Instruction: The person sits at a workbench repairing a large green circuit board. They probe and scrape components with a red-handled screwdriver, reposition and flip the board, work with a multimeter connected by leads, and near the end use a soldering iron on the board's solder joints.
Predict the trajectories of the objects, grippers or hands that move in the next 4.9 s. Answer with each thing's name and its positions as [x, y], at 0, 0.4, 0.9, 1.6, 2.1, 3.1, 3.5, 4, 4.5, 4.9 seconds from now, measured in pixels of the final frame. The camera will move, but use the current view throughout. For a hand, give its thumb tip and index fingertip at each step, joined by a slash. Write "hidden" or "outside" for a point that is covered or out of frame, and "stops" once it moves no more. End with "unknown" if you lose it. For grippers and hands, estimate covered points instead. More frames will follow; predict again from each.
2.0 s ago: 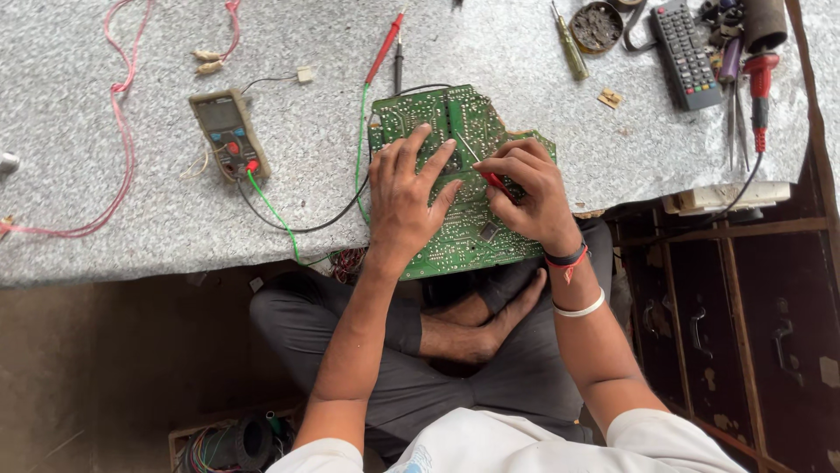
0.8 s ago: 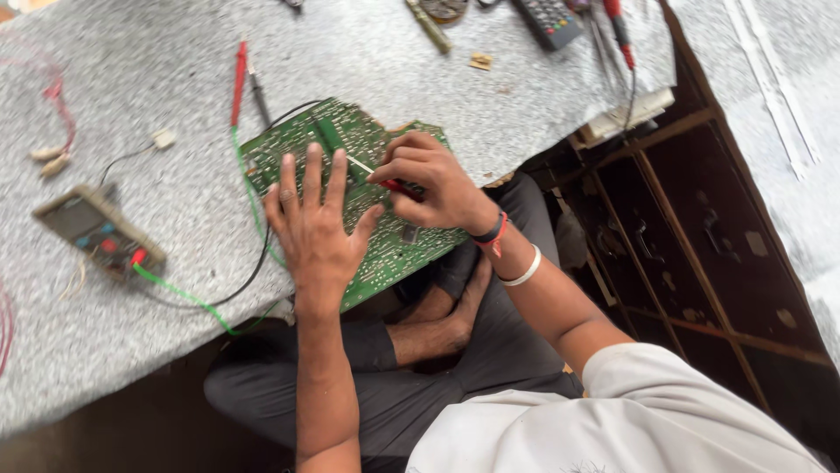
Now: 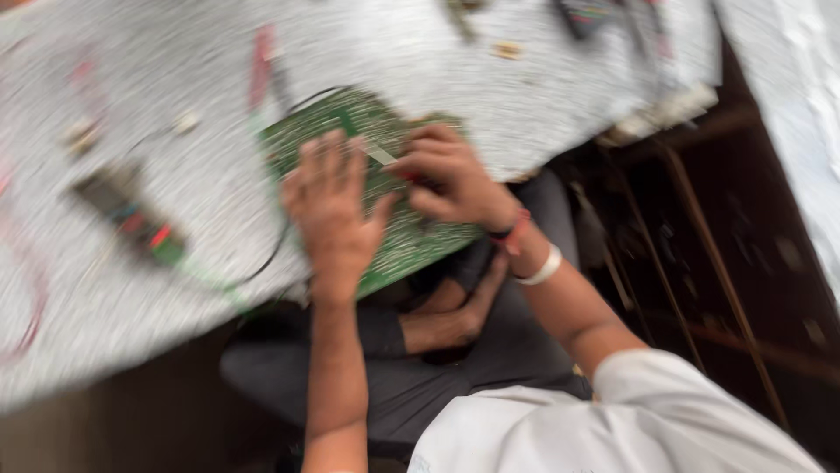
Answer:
red-handled screwdriver: [400, 169] [396, 167] [392, 176] [384, 183] [389, 192] [384, 195] [386, 204] [388, 211] [392, 208] [395, 202]
left hand: [393, 197]/[355, 140] [414, 191]/[353, 126] [426, 218]/[359, 133] [419, 225]/[351, 137] [415, 231]/[355, 147] [397, 237]/[356, 179] [390, 243]/[355, 186] [407, 245]/[369, 184] [414, 238]/[378, 179] [416, 237]/[380, 177]
right hand: [414, 194]/[391, 169] [406, 187]/[383, 161] [397, 219]/[384, 163] [398, 228]/[376, 166] [405, 241]/[381, 177] [388, 248]/[368, 184] [391, 253]/[369, 205] [403, 266]/[380, 211] [419, 270]/[379, 201] [410, 260]/[382, 196]

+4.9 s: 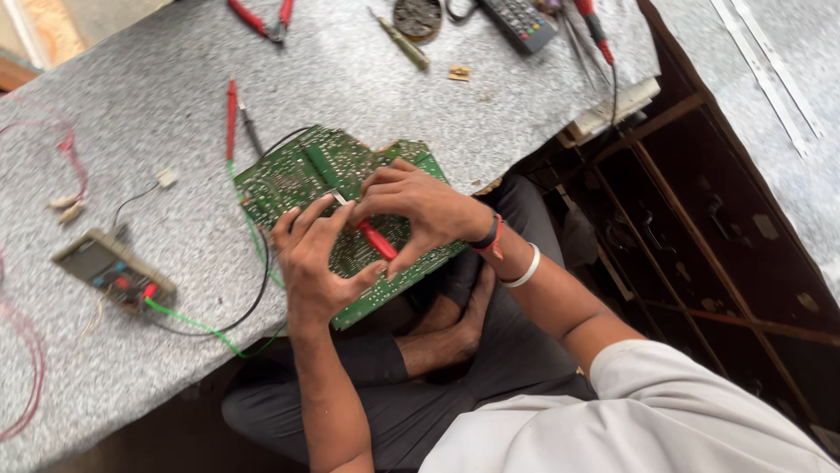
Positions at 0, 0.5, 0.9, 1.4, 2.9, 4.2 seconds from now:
red-handled screwdriver: [366, 229] [367, 225] [365, 221] [363, 224] [389, 228] [389, 219]
left hand: [392, 259]/[351, 206] [388, 252]/[350, 202] [389, 253]/[346, 200] [389, 254]/[349, 201] [354, 230]/[350, 221] [348, 234]/[344, 228]
right hand: [388, 283]/[354, 224] [396, 276]/[357, 217] [385, 268]/[353, 211] [388, 273]/[353, 216] [424, 248]/[387, 220] [373, 246]/[366, 226]

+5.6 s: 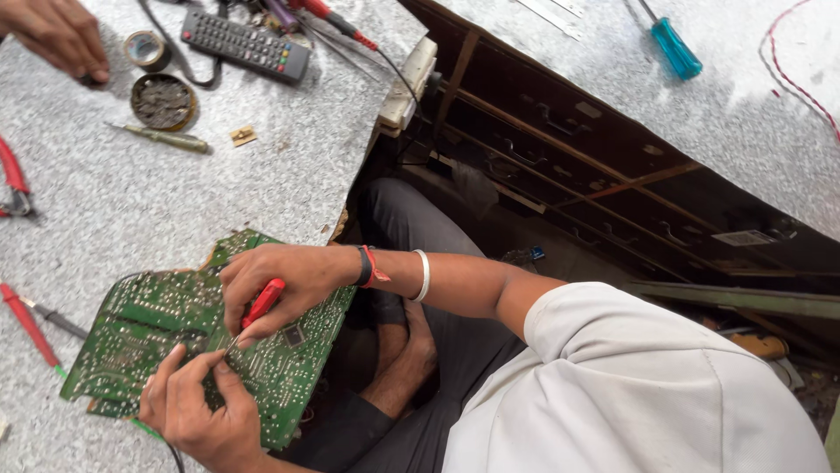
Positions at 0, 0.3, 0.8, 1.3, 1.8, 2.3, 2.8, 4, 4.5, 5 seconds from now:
red-handled screwdriver: [255, 314] [252, 316] [246, 313] [248, 317] [265, 324] [287, 342] [266, 307] [223, 285] [236, 301] [241, 308]
right hand: [246, 350]/[243, 337] [245, 351]/[240, 338] [241, 351]/[236, 340] [243, 359]/[238, 344] [249, 366]/[240, 355] [250, 389]/[249, 377] [239, 335]/[237, 327] [222, 316]/[214, 307] [233, 333]/[220, 324] [239, 349]/[225, 338]

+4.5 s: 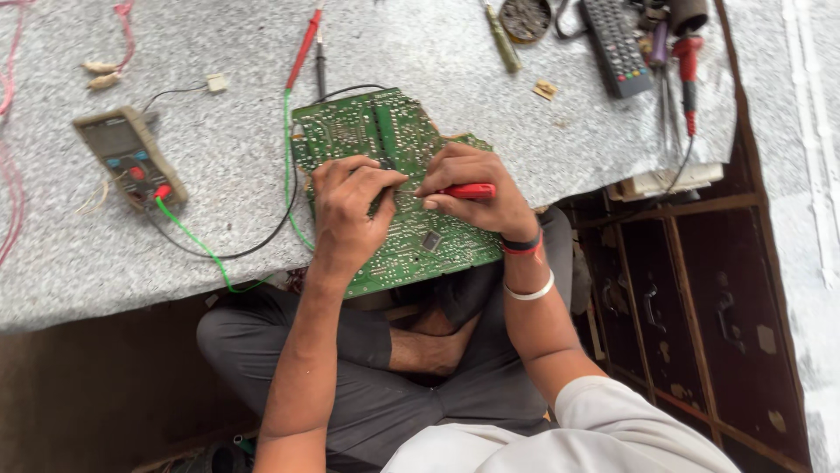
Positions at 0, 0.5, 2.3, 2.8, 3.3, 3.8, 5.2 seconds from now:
red-handled screwdriver: [449, 192] [450, 199] [441, 187] [448, 182] [470, 160] [445, 159] [451, 161]
left hand: [395, 190]/[401, 177] [391, 200]/[398, 187] [371, 192]/[362, 191] [390, 191]/[386, 186] [388, 191]/[389, 178] [394, 189]/[384, 178] [404, 198]/[389, 154]
right hand: [423, 207]/[423, 193] [419, 221]/[419, 205] [421, 204]/[408, 178] [427, 195]/[428, 179] [454, 164]/[450, 154] [430, 164]/[428, 150] [440, 159]/[436, 151]

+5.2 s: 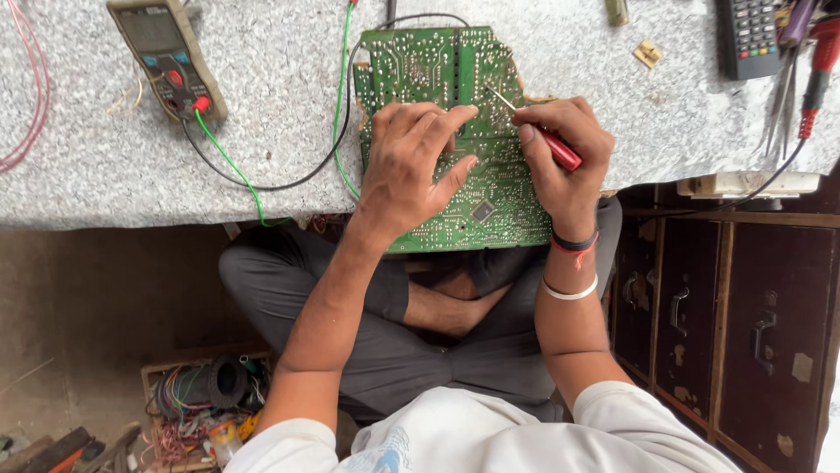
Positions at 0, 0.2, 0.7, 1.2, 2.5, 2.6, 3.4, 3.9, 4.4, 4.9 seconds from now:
large green circuit board: [457, 147] [457, 147] [457, 147] [461, 155] [446, 146] [447, 147] [435, 150] [429, 155] [419, 158] [416, 160]
red-handled screwdriver: [538, 130] [539, 133] [545, 135] [563, 119] [520, 133] [520, 142] [517, 144] [518, 151] [522, 155] [521, 157]
left hand: [474, 162]/[470, 110] [463, 159]/[456, 96] [380, 124]/[367, 81] [387, 108]/[380, 64] [376, 99]/[382, 73] [377, 101]/[381, 74] [377, 108]/[378, 73] [373, 109]/[375, 76] [314, 93]/[357, 68] [304, 78]/[341, 56]
right hand: [524, 126]/[523, 115] [525, 130]/[522, 117] [531, 133]/[528, 119] [554, 115]/[549, 105] [509, 144]/[507, 130] [505, 144]/[504, 130] [501, 150]/[500, 134] [503, 158]/[500, 139] [510, 164]/[503, 146] [511, 165]/[504, 145]

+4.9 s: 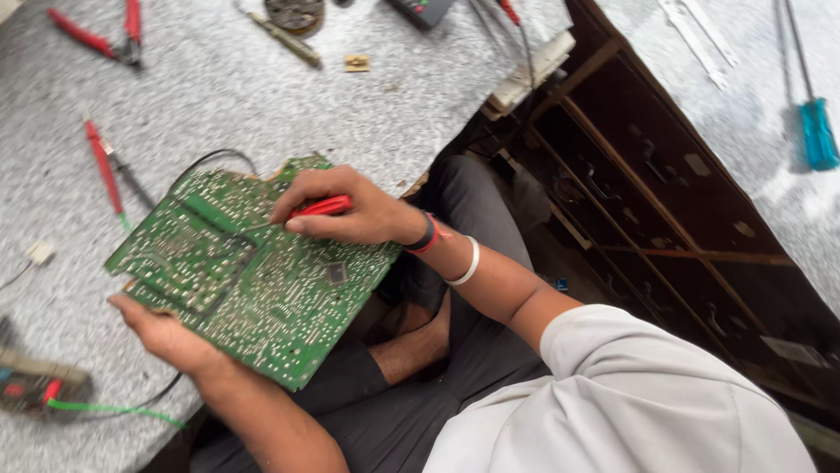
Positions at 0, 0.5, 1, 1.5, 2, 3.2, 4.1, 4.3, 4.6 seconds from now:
large green circuit board: [255, 268] [273, 266] [271, 265] [271, 265] [277, 259] [282, 256] [276, 266] stops
red-handled screwdriver: [299, 215] [302, 209] [303, 207] [302, 207] [303, 204] [334, 149] [302, 128] stops
left hand: [103, 294]/[132, 245] [110, 293]/[150, 240] [118, 298]/[159, 246] [117, 297]/[159, 244] [122, 290]/[164, 241] [120, 290]/[156, 238] [116, 284]/[154, 234] stops
right hand: [294, 229]/[279, 218] [297, 220]/[287, 212] [299, 218]/[290, 210] [298, 218]/[290, 210] [300, 213]/[290, 207] [314, 166]/[302, 148] [277, 296]/[228, 234] stops

